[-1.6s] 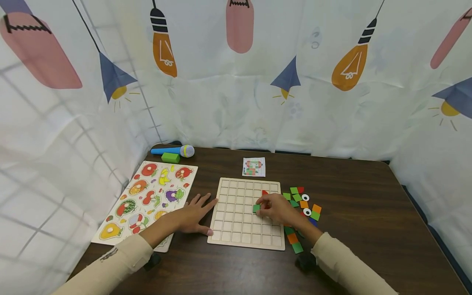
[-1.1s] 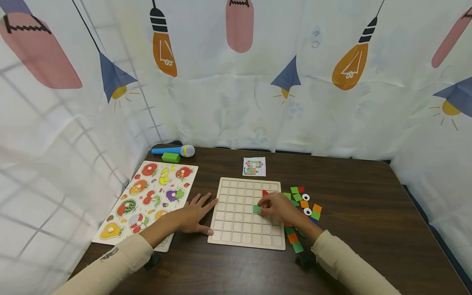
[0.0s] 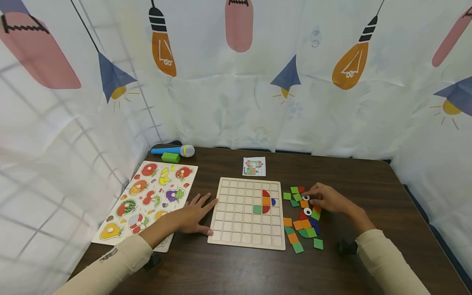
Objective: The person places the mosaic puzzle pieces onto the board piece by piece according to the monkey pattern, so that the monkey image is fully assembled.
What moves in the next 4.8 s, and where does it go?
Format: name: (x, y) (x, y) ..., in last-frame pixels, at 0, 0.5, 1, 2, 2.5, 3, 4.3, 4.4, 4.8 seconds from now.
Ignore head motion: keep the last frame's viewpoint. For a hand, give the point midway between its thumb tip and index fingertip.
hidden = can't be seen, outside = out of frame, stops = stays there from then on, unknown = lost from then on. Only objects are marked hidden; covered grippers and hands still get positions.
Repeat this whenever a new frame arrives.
round white eye piece: (305, 197) (309, 197) (313, 199) (320, 200) (317, 196) (295, 193) (257, 199) stops
right hand: (301, 200) (301, 199) (303, 199) (314, 201) (307, 198) (286, 195) (249, 200) stops

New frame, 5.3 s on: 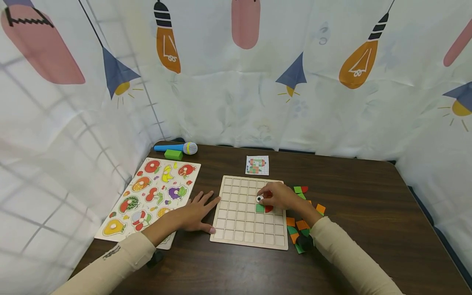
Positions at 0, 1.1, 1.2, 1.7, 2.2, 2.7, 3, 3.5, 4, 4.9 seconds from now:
light green square tile: (290, 195) (290, 195) (290, 195) (290, 195) (290, 195) (290, 195) (290, 196) (290, 195) (290, 194) (267, 189)
right hand: (251, 201) (259, 194) (263, 194) (271, 196) (292, 198) (287, 196) (283, 196) (281, 195) (280, 195) (258, 191)

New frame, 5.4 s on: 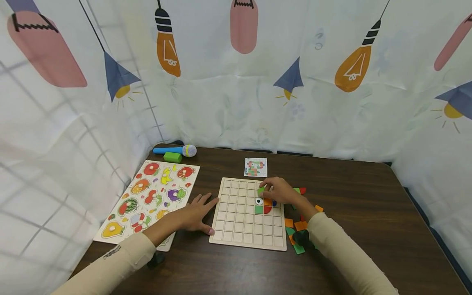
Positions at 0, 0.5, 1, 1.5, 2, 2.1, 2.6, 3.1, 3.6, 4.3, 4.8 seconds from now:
light green square tile: hidden hidden hidden (298, 198) (298, 198) (298, 198) (298, 199) (296, 195) (284, 194) (260, 192) (253, 192)
right hand: (252, 193) (252, 193) (273, 185) (292, 198) (293, 199) (293, 199) (293, 199) (289, 196) (277, 196) (252, 194) (245, 193)

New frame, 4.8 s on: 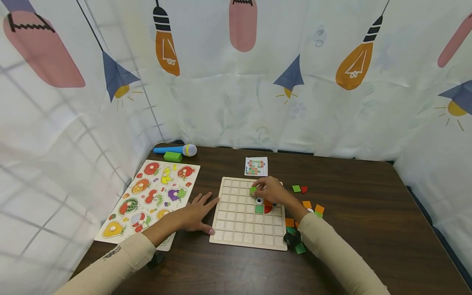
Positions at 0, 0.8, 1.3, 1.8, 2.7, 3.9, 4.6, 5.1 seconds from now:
light green square tile: (296, 188) (296, 188) (296, 188) (296, 188) (296, 188) (266, 183) (244, 189) (243, 191)
right hand: (245, 193) (245, 190) (275, 182) (292, 189) (290, 189) (257, 185) (235, 191) (235, 193)

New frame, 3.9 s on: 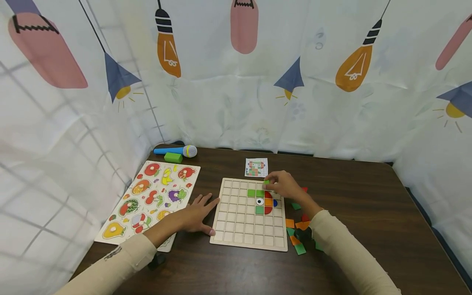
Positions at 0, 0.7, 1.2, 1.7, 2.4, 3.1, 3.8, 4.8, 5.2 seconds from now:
light green square tile: (266, 184) (245, 189) stops
red quarter-circle tile: (305, 189) (305, 189) (305, 189) (305, 189) (304, 189) (304, 190) (303, 190) (293, 184) (273, 182)
right hand: (257, 186) (236, 192) (235, 194) (239, 192) (287, 187) (298, 191) (298, 191) (283, 188) (263, 185)

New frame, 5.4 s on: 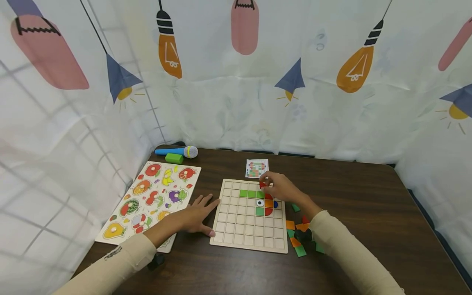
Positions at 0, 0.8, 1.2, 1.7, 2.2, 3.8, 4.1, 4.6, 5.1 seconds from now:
red quarter-circle tile: (263, 185) (238, 191) stops
orange square tile: (307, 207) (307, 207) (307, 207) (307, 207) (307, 207) (307, 207) (307, 206) (308, 205) (300, 198)
right hand: (253, 187) (230, 191) (228, 193) (228, 195) (232, 193) (300, 208) (299, 207) (299, 208) (290, 200)

